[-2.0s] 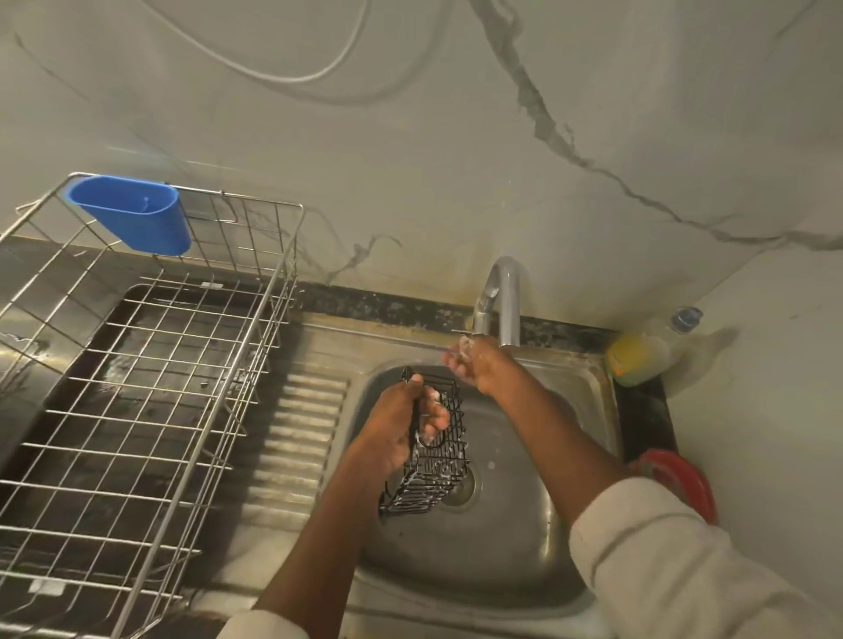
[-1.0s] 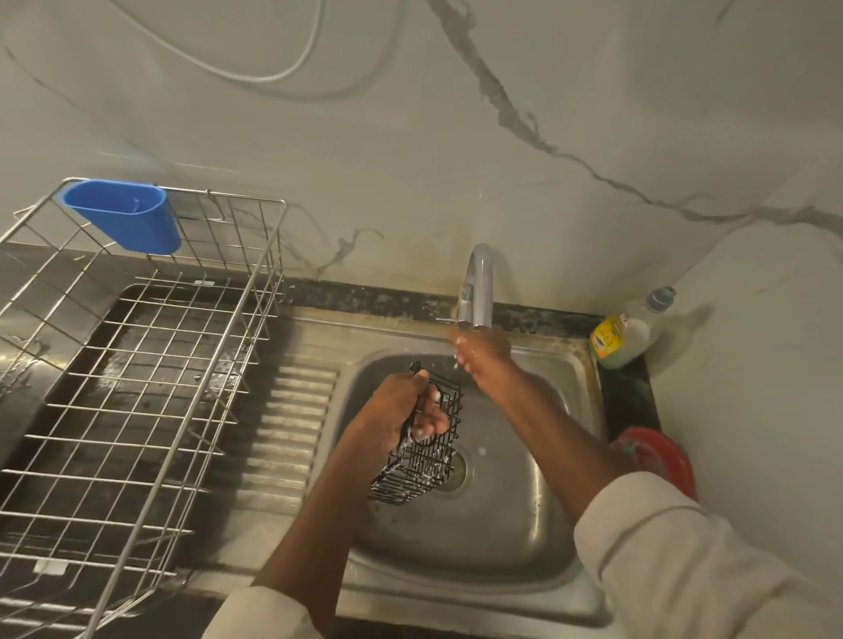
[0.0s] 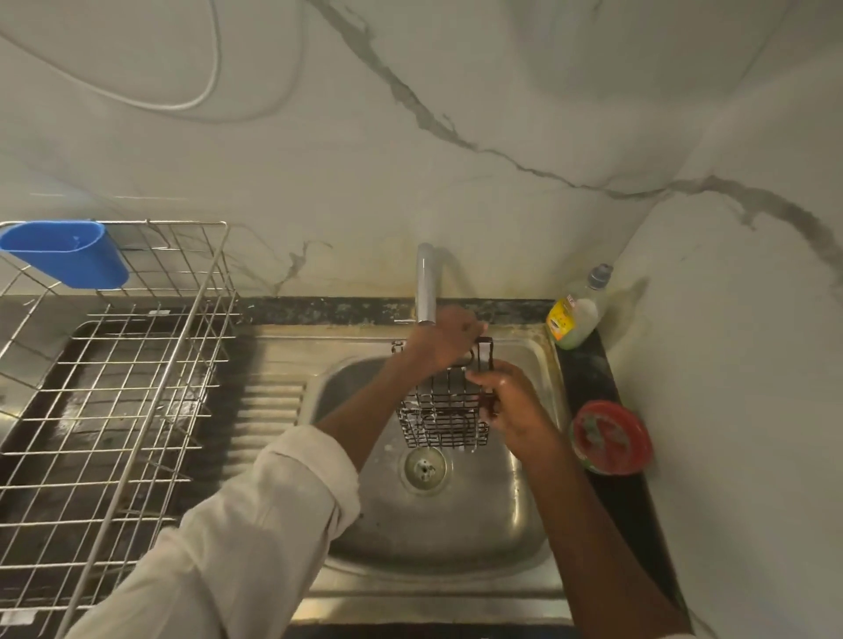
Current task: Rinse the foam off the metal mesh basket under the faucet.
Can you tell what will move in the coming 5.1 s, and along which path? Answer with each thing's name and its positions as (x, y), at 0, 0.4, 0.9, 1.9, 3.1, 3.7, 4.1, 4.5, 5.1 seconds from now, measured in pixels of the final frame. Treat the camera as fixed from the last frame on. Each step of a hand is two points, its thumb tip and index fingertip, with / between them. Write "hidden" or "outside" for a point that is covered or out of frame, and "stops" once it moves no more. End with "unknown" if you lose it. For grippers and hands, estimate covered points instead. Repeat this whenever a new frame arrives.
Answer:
black wire mesh basket: (444, 398) (436, 410) (466, 431) (433, 423) (444, 417) (422, 445) (418, 432) (439, 405) (422, 387)
left hand: (478, 324)/(463, 343) (415, 351)/(405, 337) (456, 421)/(429, 355) (413, 403)/(393, 365) (405, 396)/(405, 359) (422, 421)/(395, 364) (434, 426)/(411, 350) (451, 434)/(404, 348) (379, 378)/(376, 330)
right hand: (461, 381)/(469, 371) (451, 371)/(462, 371) (485, 383)/(495, 381) (453, 364)/(479, 357) (463, 391)/(457, 390) (447, 381)/(442, 382) (446, 371)/(438, 374) (451, 361)/(443, 364) (467, 364)/(491, 340)

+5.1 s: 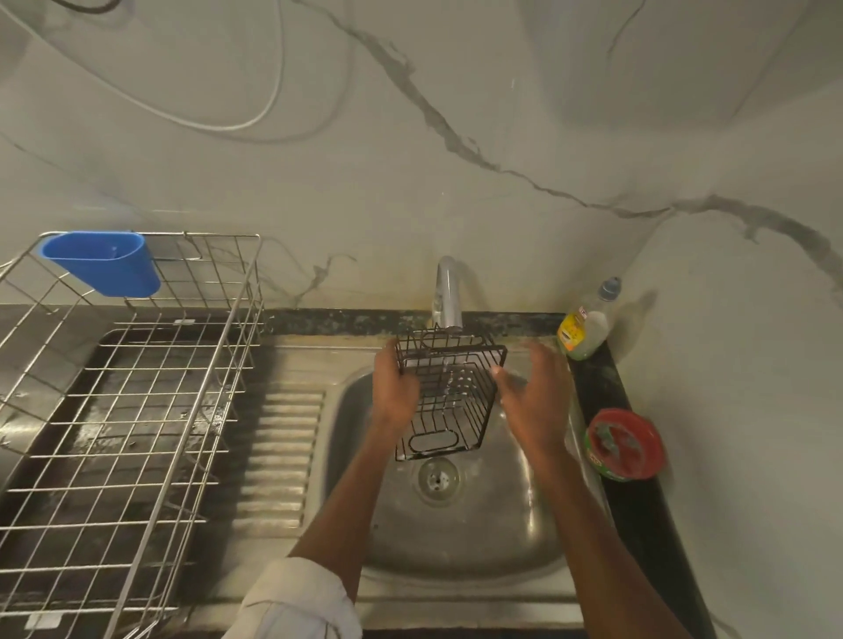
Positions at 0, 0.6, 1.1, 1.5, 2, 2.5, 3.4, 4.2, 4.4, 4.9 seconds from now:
black wire mesh basket: (445, 393) (461, 406) (461, 417) (437, 416) (455, 408) (461, 403) (460, 419) (489, 416) (493, 405) (463, 405)
left hand: (402, 383)/(399, 338) (426, 352)/(421, 344) (432, 355)/(451, 361) (408, 356)/(421, 363) (442, 327)/(445, 334) (468, 356)/(436, 325) (465, 363)/(434, 341) (474, 370)/(461, 338) (476, 368)/(464, 338) (418, 366)/(425, 339)
right hand: (489, 369)/(512, 346) (458, 374)/(506, 346) (450, 413)/(461, 397) (495, 388)/(499, 379) (477, 374)/(480, 388) (484, 335)/(485, 350) (492, 356)/(506, 340) (489, 396)/(540, 338) (496, 403)/(533, 352) (475, 389)/(467, 383)

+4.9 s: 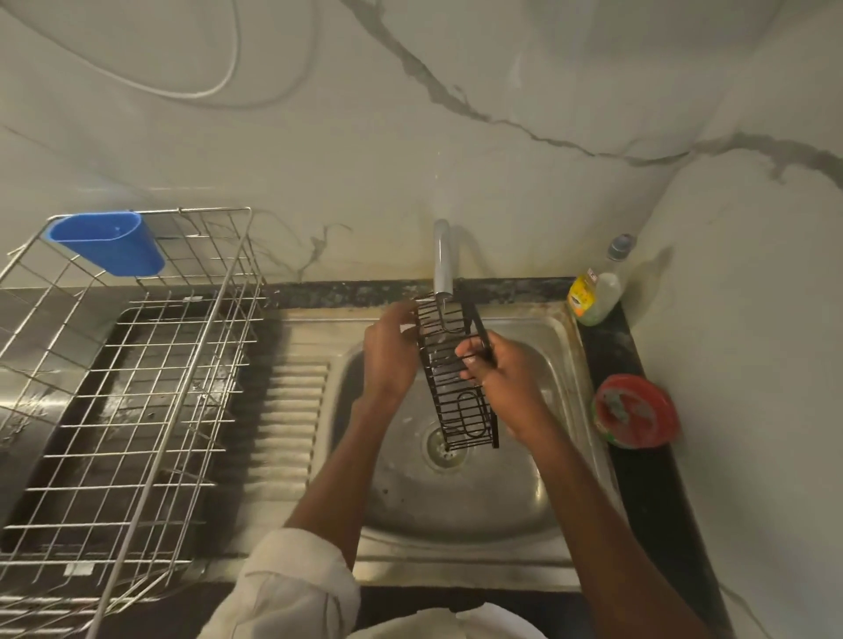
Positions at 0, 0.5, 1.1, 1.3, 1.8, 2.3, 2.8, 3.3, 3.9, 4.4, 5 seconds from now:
black wire mesh basket: (457, 373) (448, 362) (423, 372) (415, 365) (453, 382) (421, 361) (413, 372) (426, 368) (433, 366) (472, 361) (465, 378)
left hand: (412, 336)/(418, 307) (413, 353)/(421, 324) (454, 403)/(391, 340) (457, 402)/(383, 342) (449, 400)/(418, 349) (390, 375)/(380, 321) (363, 377)/(366, 330) (364, 348)/(373, 345) (391, 304)/(406, 315) (434, 328)/(443, 312) (425, 327)/(436, 321)
right hand: (468, 357)/(459, 350) (467, 362)/(459, 353) (438, 377)/(430, 369) (435, 375)/(427, 367) (444, 383)/(437, 368) (464, 325)/(465, 287) (449, 315)/(441, 312) (475, 337)/(467, 330) (473, 371)/(488, 300) (509, 370)/(526, 298) (495, 397)/(504, 330)

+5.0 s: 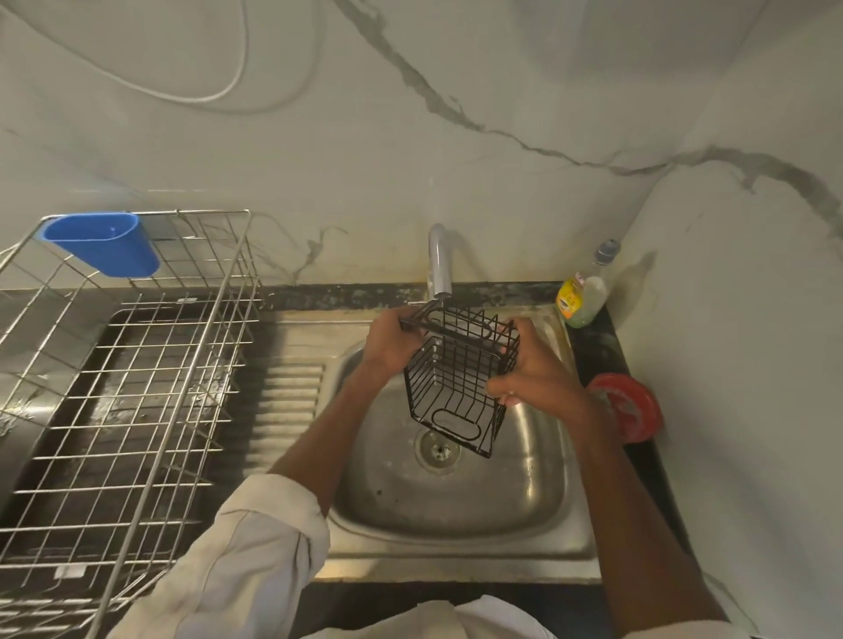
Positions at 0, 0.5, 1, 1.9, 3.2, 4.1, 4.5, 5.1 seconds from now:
black wire mesh basket: (460, 377) (476, 377) (479, 381) (447, 370) (499, 371) (448, 400) (447, 398) (451, 383)
left hand: (421, 328)/(431, 322) (420, 334)/(434, 312) (424, 329)/(437, 305) (402, 337)/(413, 317) (446, 329)/(460, 307) (408, 318)/(429, 349) (393, 323)/(403, 352) (397, 318)/(411, 341)
right hand: (489, 394)/(497, 330) (489, 402)/(515, 331) (465, 381)/(514, 344) (452, 399)/(488, 351) (495, 381)/(540, 337) (511, 338)/(484, 372) (480, 348)/(454, 374) (482, 346)/(468, 342)

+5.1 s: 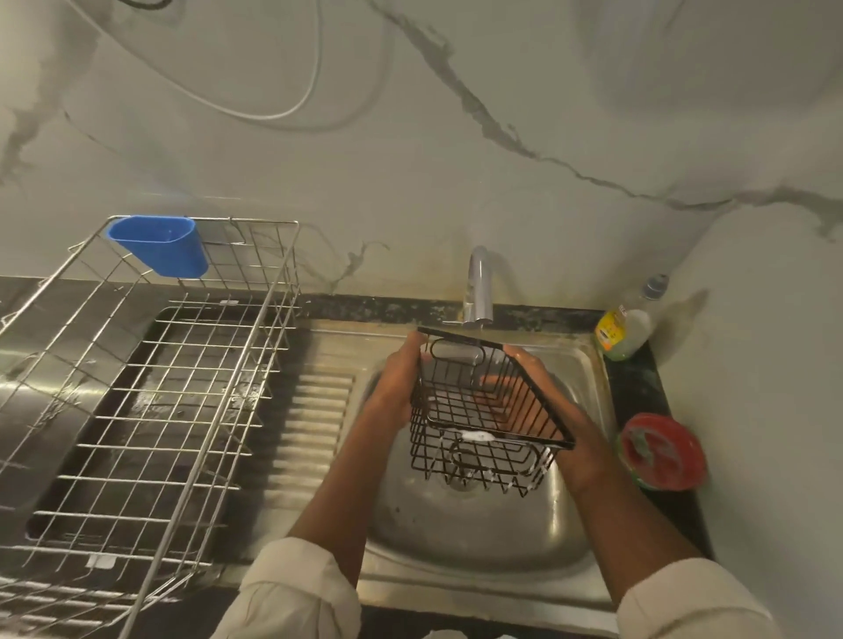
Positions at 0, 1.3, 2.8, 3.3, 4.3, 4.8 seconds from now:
black wire mesh basket: (485, 411) (436, 384) (504, 417) (490, 433) (489, 432) (507, 423)
left hand: (434, 340)/(447, 365) (376, 374)/(392, 351) (458, 421)/(457, 427) (446, 408)/(443, 416) (437, 368)/(438, 380) (467, 375)/(474, 388)
right hand: (521, 376)/(506, 371) (453, 393)/(459, 341) (517, 422)/(523, 405) (542, 384)/(527, 396) (526, 402)/(508, 407) (570, 374)/(555, 380)

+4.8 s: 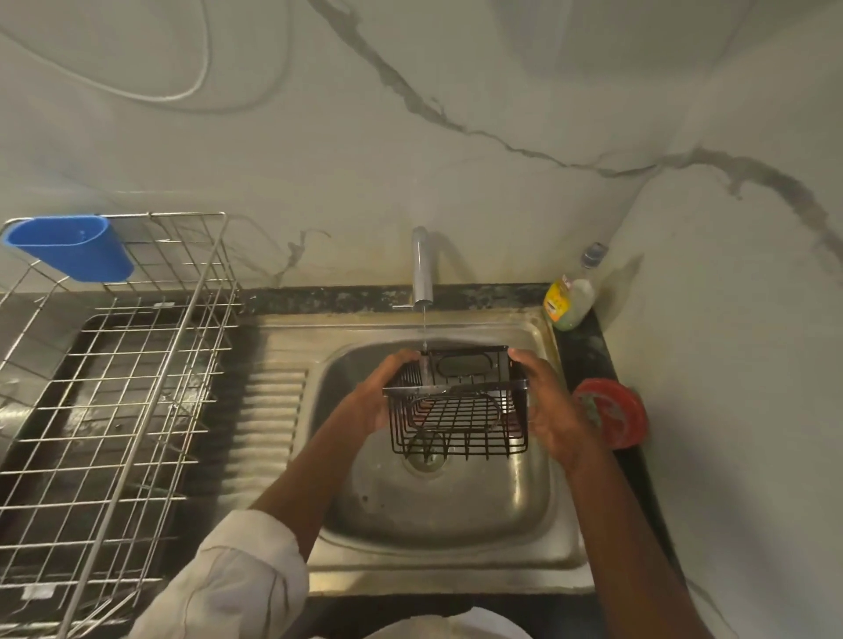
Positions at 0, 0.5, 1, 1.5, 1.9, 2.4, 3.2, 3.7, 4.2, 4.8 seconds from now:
black wire mesh basket: (457, 402) (437, 401) (443, 403) (464, 379) (471, 372) (448, 397) (402, 377) (409, 374) (422, 371) (434, 363)
left hand: (415, 358)/(422, 371) (388, 353)/(394, 368) (413, 354)/(426, 370) (456, 297)/(466, 338) (419, 301)/(450, 309) (387, 322)/(424, 335) (348, 352)/(363, 358) (340, 349)/(366, 349) (361, 347)/(380, 351) (384, 317)/(399, 327)
right hand: (512, 348)/(501, 355) (482, 347)/(471, 351) (495, 348)/(502, 346) (489, 379)/(527, 343) (472, 404)/(526, 349) (466, 432)/(504, 356) (440, 369)/(421, 316) (410, 329)/(413, 318) (445, 322)/(436, 330) (480, 311)/(462, 339)

